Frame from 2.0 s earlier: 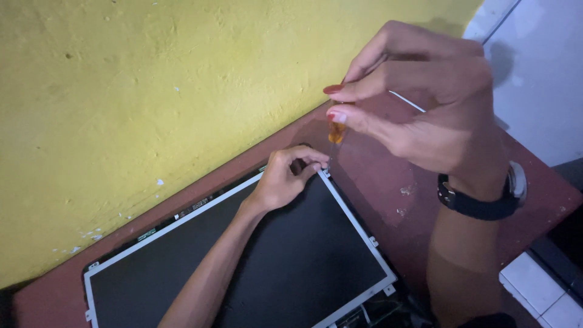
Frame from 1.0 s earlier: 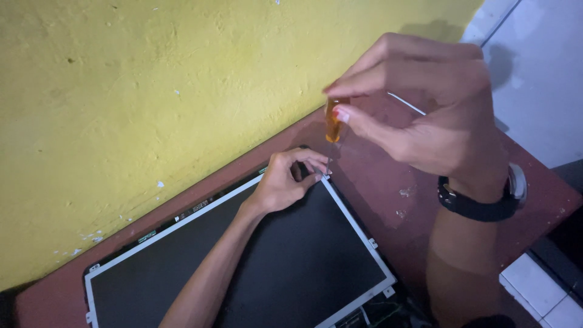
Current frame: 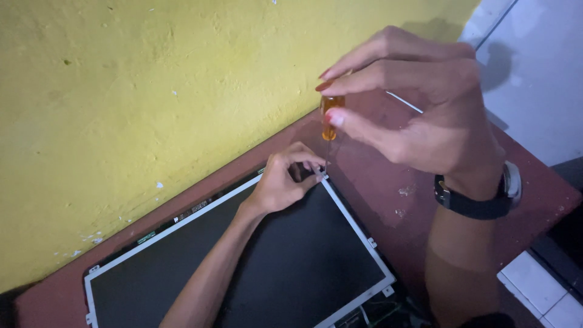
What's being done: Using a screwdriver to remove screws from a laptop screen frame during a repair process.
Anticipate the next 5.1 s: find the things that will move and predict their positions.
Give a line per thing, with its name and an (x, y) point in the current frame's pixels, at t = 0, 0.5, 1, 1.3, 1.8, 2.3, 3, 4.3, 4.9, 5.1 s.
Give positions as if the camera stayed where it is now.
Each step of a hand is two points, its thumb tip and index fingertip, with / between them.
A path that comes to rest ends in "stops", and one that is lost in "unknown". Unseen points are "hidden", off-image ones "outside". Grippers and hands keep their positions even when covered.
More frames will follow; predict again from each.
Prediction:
left hand: (323, 176)/(327, 167) (322, 177)/(329, 166) (320, 178)/(328, 166) (316, 179)/(327, 166) (314, 167)/(326, 154) (321, 166)/(326, 158) (316, 174)/(326, 158) (311, 170)/(322, 145) (317, 179)/(326, 153) (318, 179)/(327, 154)
right hand: (317, 107)/(329, 100) (314, 104)/(327, 97) (321, 103)/(331, 95) (314, 100)/(325, 95) (322, 98)/(329, 98) (318, 103)/(331, 102) (323, 106)/(328, 86) (323, 98)/(329, 92) (323, 93)/(329, 90) (328, 94)/(330, 82)

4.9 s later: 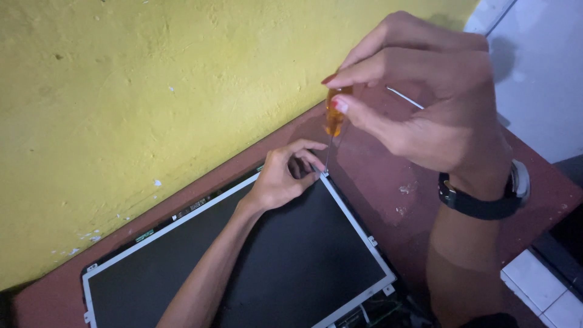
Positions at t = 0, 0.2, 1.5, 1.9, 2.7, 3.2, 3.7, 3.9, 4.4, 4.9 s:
left hand: (318, 175)/(327, 149) (318, 175)/(327, 150) (318, 170)/(321, 138) (315, 171)/(324, 154) (318, 171)/(324, 155) (314, 175)/(325, 157) (316, 173)/(326, 154) (319, 173)/(326, 156) (319, 176)/(326, 152) (320, 175)/(330, 151)
right hand: (325, 87)/(331, 83) (330, 88)/(332, 75) (319, 98)/(332, 81) (319, 96)/(331, 91) (324, 95)/(335, 84) (326, 96)/(331, 88) (324, 110)/(334, 94) (324, 101)/(333, 98) (322, 117)/(330, 95) (323, 121)/(335, 97)

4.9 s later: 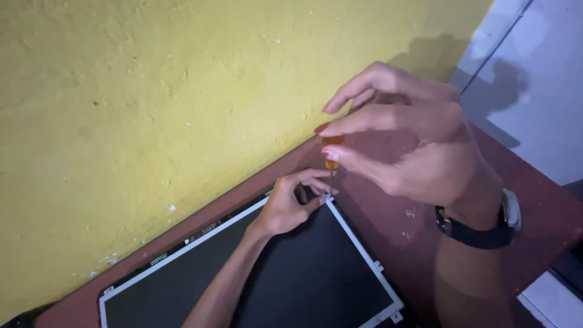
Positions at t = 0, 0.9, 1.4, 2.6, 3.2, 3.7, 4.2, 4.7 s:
right hand: (323, 153)/(331, 133) (314, 146)/(323, 129) (323, 135)/(329, 122) (328, 129)/(332, 118) (324, 139)/(334, 125) (323, 137)/(332, 124) (324, 137)/(337, 125) (328, 130)/(336, 123)

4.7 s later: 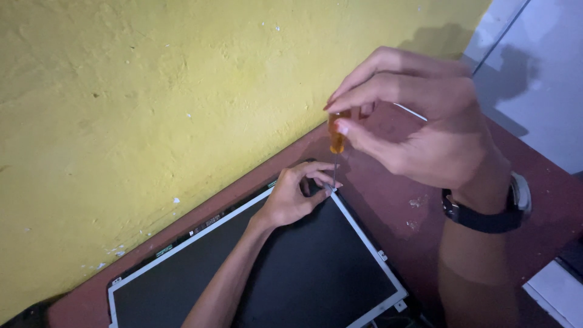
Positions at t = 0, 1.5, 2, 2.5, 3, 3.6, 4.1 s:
right hand: (327, 119)/(334, 112) (335, 116)/(337, 107) (334, 116)/(334, 106) (331, 125)/(340, 110) (325, 124)/(336, 112) (339, 112)/(333, 102) (332, 128)/(336, 112)

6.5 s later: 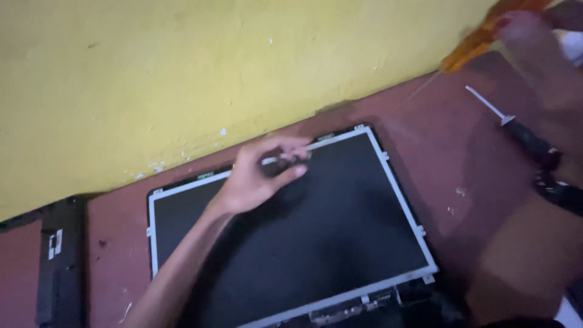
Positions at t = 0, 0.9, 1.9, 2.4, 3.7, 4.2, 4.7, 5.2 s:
orange-handled screwdriver: (466, 51) (383, 59) (386, 67) (385, 67) (383, 69) (383, 67) (395, 66) (388, 71)
left hand: (306, 173)/(311, 153) (361, 131)/(365, 125) (350, 130)/(360, 126) stops
right hand: (520, 46)/(570, 31) (386, 20)/(397, 4) (385, 29)/(415, 13) (385, 26)/(409, 19) (378, 31)/(402, 26) (379, 25)/(399, 25) (401, 23)/(421, 21) (386, 36)/(409, 31)

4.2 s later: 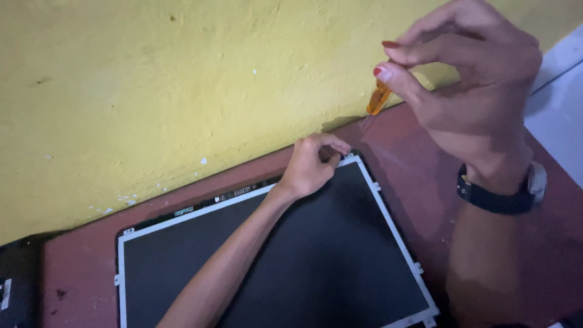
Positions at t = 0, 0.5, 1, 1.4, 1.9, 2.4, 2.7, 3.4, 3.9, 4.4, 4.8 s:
orange-handled screwdriver: (377, 101) (389, 99) (383, 105) (383, 106) (384, 108) (385, 109) (384, 107) stops
right hand: (372, 58)/(393, 60) (394, 56)/(415, 56) (379, 69)/(404, 66) (384, 74)/(401, 63) (384, 79)/(402, 65) (391, 78)/(402, 65) (390, 83)/(402, 63) (399, 82)/(407, 58) (422, 90)/(407, 63) (397, 81)/(405, 62) (402, 74)/(403, 61)

